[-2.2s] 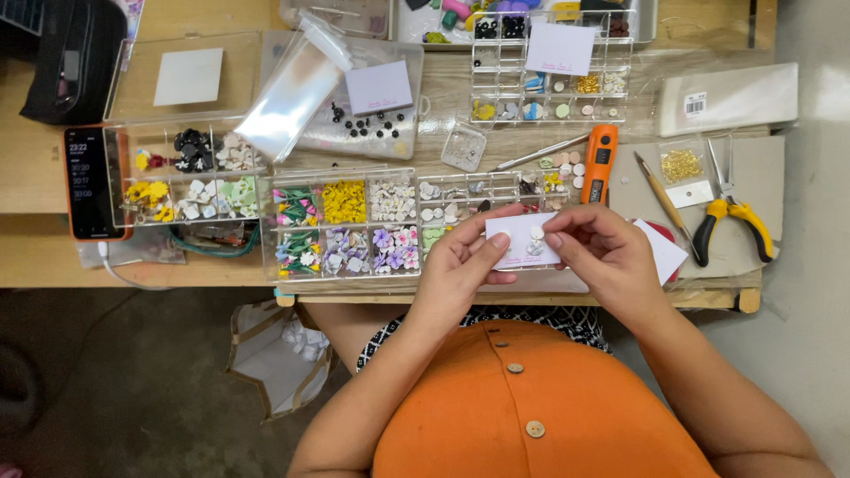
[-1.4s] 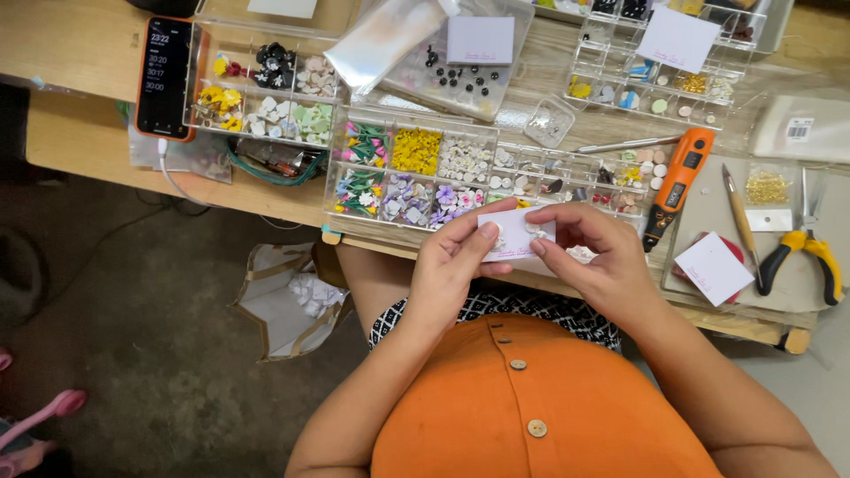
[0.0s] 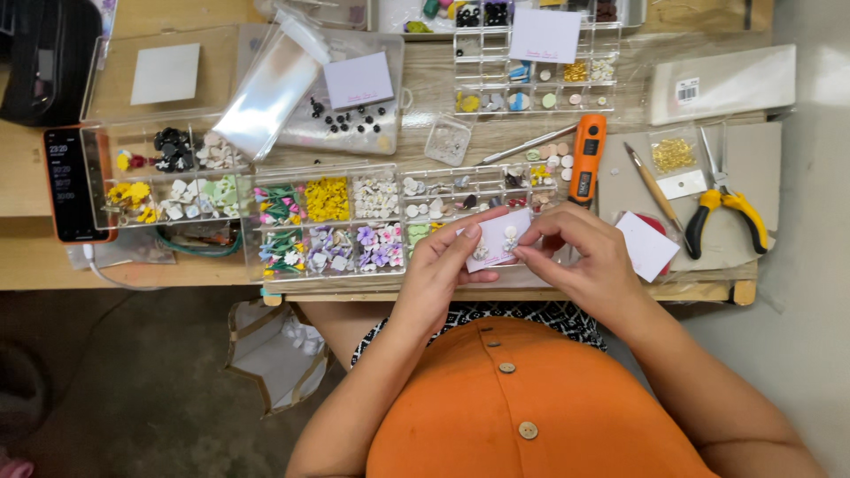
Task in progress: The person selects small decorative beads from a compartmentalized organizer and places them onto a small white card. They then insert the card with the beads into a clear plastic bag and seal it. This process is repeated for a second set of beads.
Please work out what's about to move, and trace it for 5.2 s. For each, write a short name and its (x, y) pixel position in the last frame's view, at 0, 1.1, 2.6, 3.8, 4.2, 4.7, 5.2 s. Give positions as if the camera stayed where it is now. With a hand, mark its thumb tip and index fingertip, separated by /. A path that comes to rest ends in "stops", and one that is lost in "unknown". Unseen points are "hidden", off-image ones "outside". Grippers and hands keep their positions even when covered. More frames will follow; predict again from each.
small white card with bead earrings: (497, 240) (357, 250) (259, 209) (264, 214) (264, 215) (281, 234) (392, 266)
small clear plastic bag: hidden hidden hidden hidden (251, 103) (302, 122) (412, 233)
left hand: (480, 228)/(497, 211) (312, 244)/(347, 225) (265, 207)/(256, 192) (269, 214)/(261, 200) (269, 215)/(261, 201) (291, 232)/(292, 222) (397, 266)/(401, 248)
right hand: (516, 247)/(524, 241) (401, 277)/(399, 267) (272, 137)/(254, 119) (290, 136)/(295, 133) (271, 124)/(275, 117) (295, 118)/(283, 118) (420, 262)/(435, 267)

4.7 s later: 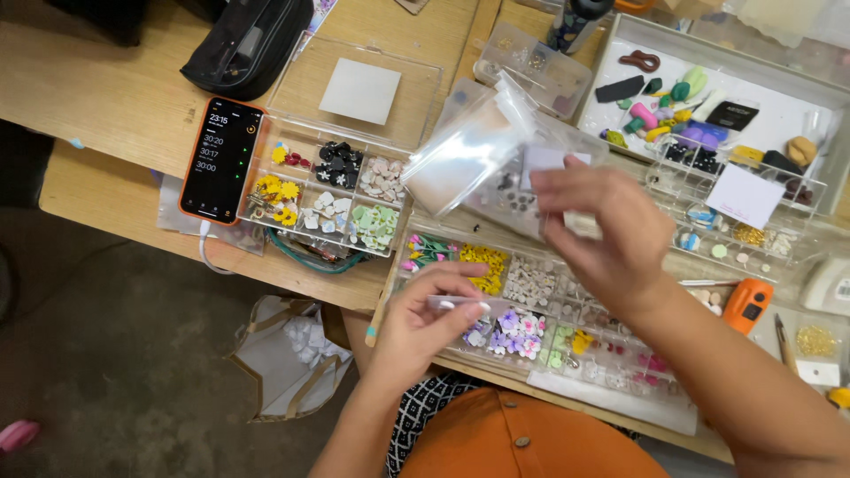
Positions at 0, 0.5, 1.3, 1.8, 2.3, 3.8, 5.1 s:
small white card with bead earrings: (467, 307) (570, 378) (654, 359) (645, 330) (694, 315) (645, 326) (657, 321)
small clear plastic bag: (545, 215) (593, 349) (640, 353) (632, 347) (586, 299) (629, 334) (590, 307)
left hand: (483, 310)/(480, 297) (580, 383)/(581, 362) (624, 413)/(626, 400) (645, 365)/(650, 313) (608, 312)/(595, 268) (631, 349)/(649, 307) (600, 322)/(589, 291)
right hand: (533, 206)/(532, 206) (590, 380)/(596, 385) (690, 360)/(685, 356) (684, 348)/(672, 340) (725, 337)/(730, 326) (678, 337)/(683, 329) (683, 340)/(695, 335)

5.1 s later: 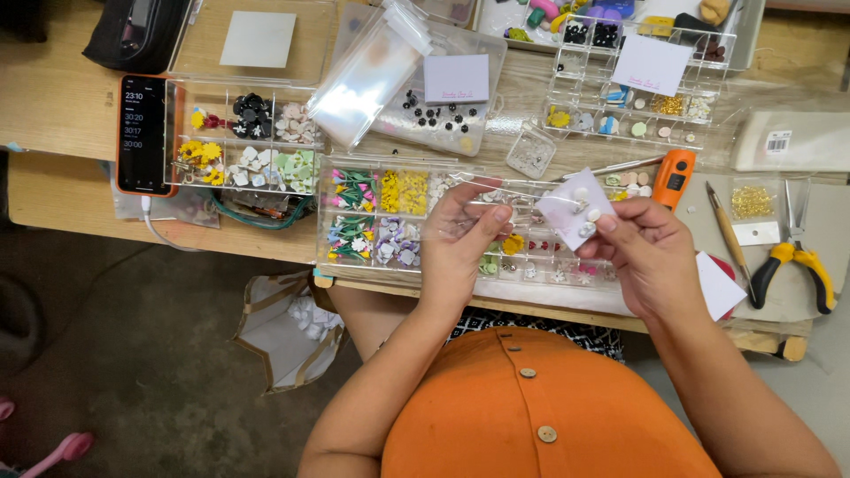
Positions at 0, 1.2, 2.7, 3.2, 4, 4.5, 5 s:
small white card with bead earrings: (578, 210) (561, 237) (564, 237) (562, 233) (558, 232) (563, 238) (567, 232)
small clear plastic bag: (494, 202) (489, 228) (489, 236) (482, 226) (484, 228) (494, 235) (494, 240)
left hand: (504, 213)/(492, 187) (519, 222)/(511, 195) (527, 227)/(519, 202) (499, 214)/(510, 200) (505, 216)/(510, 199) (524, 228)/(528, 216) (518, 227)/(518, 217)
right hand: (603, 222)/(614, 215) (593, 244)/(593, 233) (586, 258)/(559, 227) (601, 255)/(569, 229) (587, 265)/(555, 224) (574, 253)/(553, 236) (584, 255)/(559, 231)

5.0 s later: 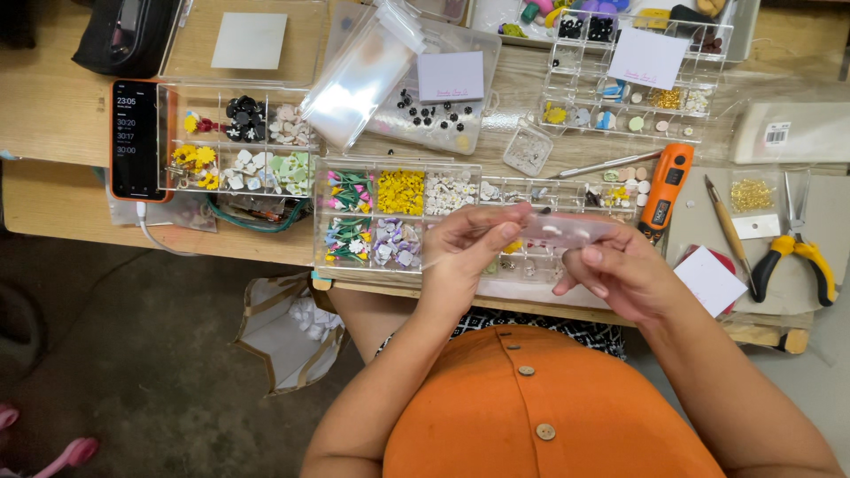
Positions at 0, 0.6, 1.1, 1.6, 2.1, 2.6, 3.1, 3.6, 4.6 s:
small white card with bead earrings: (564, 230) (560, 231) (561, 238) (565, 234) (539, 227) (538, 232) (549, 219) (545, 220) (537, 217)
small clear plastic bag: (491, 239) (491, 232) (497, 231) (521, 230) (551, 229) (556, 235) (573, 226) (572, 229) (574, 233)
left hand: (516, 226)/(515, 216) (508, 218)/(505, 213) (505, 214)/(512, 199) (480, 204)/(515, 192) (475, 207)/(524, 199) (491, 217)/(534, 202) (498, 223)/(513, 194) (517, 224)/(534, 205) (541, 232)/(548, 241)
right hand: (583, 253)/(557, 229) (601, 244)/(564, 210) (592, 263)/(556, 217) (611, 249)/(564, 200) (577, 237)/(583, 238) (567, 238)/(561, 223) (576, 229)/(584, 232) (575, 234)/(583, 236) (568, 241)/(580, 234)

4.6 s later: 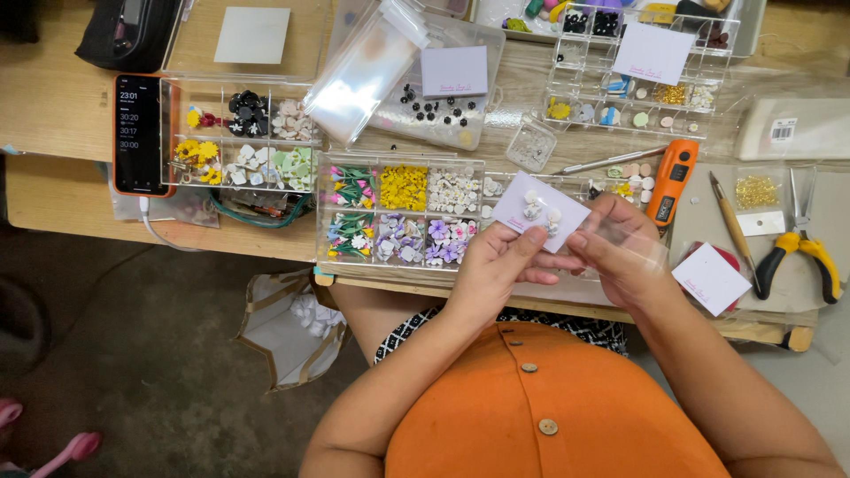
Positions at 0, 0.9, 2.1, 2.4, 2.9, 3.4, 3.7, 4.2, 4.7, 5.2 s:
small white card with bead earrings: (541, 212) (544, 219) (572, 257) (614, 292) (616, 299) (708, 388) (703, 433) (712, 427) (725, 400) (740, 409)
small clear plastic bag: (578, 228) (578, 238) (597, 303) (622, 275) (619, 273) (724, 369) (727, 423) (741, 419) (752, 388) (770, 396)
left hand: (545, 227)/(551, 236) (571, 257)/(568, 267) (579, 311)/(586, 272) (543, 256)/(535, 260) (603, 235)/(614, 218) (754, 337)/(763, 308) (763, 406)/(789, 390) (780, 416)/(817, 411) (763, 362)/(784, 355) (780, 372)/(795, 362)
right hand: (572, 237)/(584, 230) (590, 228)/(593, 178) (620, 298)/(609, 277) (648, 265)/(646, 256) (645, 259)/(643, 254) (784, 352)/(846, 351) (794, 403)/(814, 395) (811, 398)/(807, 400) outside (766, 388)/(795, 401)

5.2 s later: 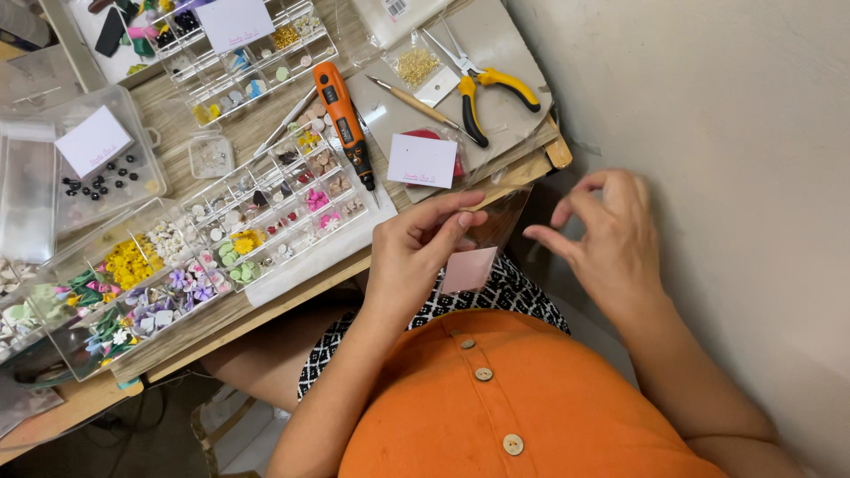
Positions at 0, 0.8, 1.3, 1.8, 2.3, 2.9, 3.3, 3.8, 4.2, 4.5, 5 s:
small white card with bead earrings: (469, 270) (468, 276) (489, 272) (501, 275) (462, 243) (457, 237) (455, 239) (457, 241) (456, 243) (461, 252) (442, 234)
small clear plastic bag: (483, 240) (479, 248) (486, 252) (495, 265) (466, 245) (457, 237) (455, 239) (457, 241) (456, 243) (461, 252) (442, 234)
left hand: (471, 215)/(481, 197) (463, 220)/(471, 202) (478, 238)/(482, 212) (446, 243)/(479, 216) (425, 232)/(490, 202) (419, 228)/(475, 187) (409, 223)/(477, 189) (411, 222)/(478, 191) (413, 226)/(480, 194) (423, 241)/(489, 203) (395, 216)/(463, 185)
right hand: (535, 228)/(563, 222) (533, 232)/(519, 202) (512, 234)/(511, 217) (509, 235)/(506, 223) (509, 217)/(503, 215) (483, 244)/(491, 247) (484, 241)/(492, 239) (481, 238)/(495, 235) (487, 237)/(513, 223) (491, 231)/(510, 197) (454, 255)/(485, 174)

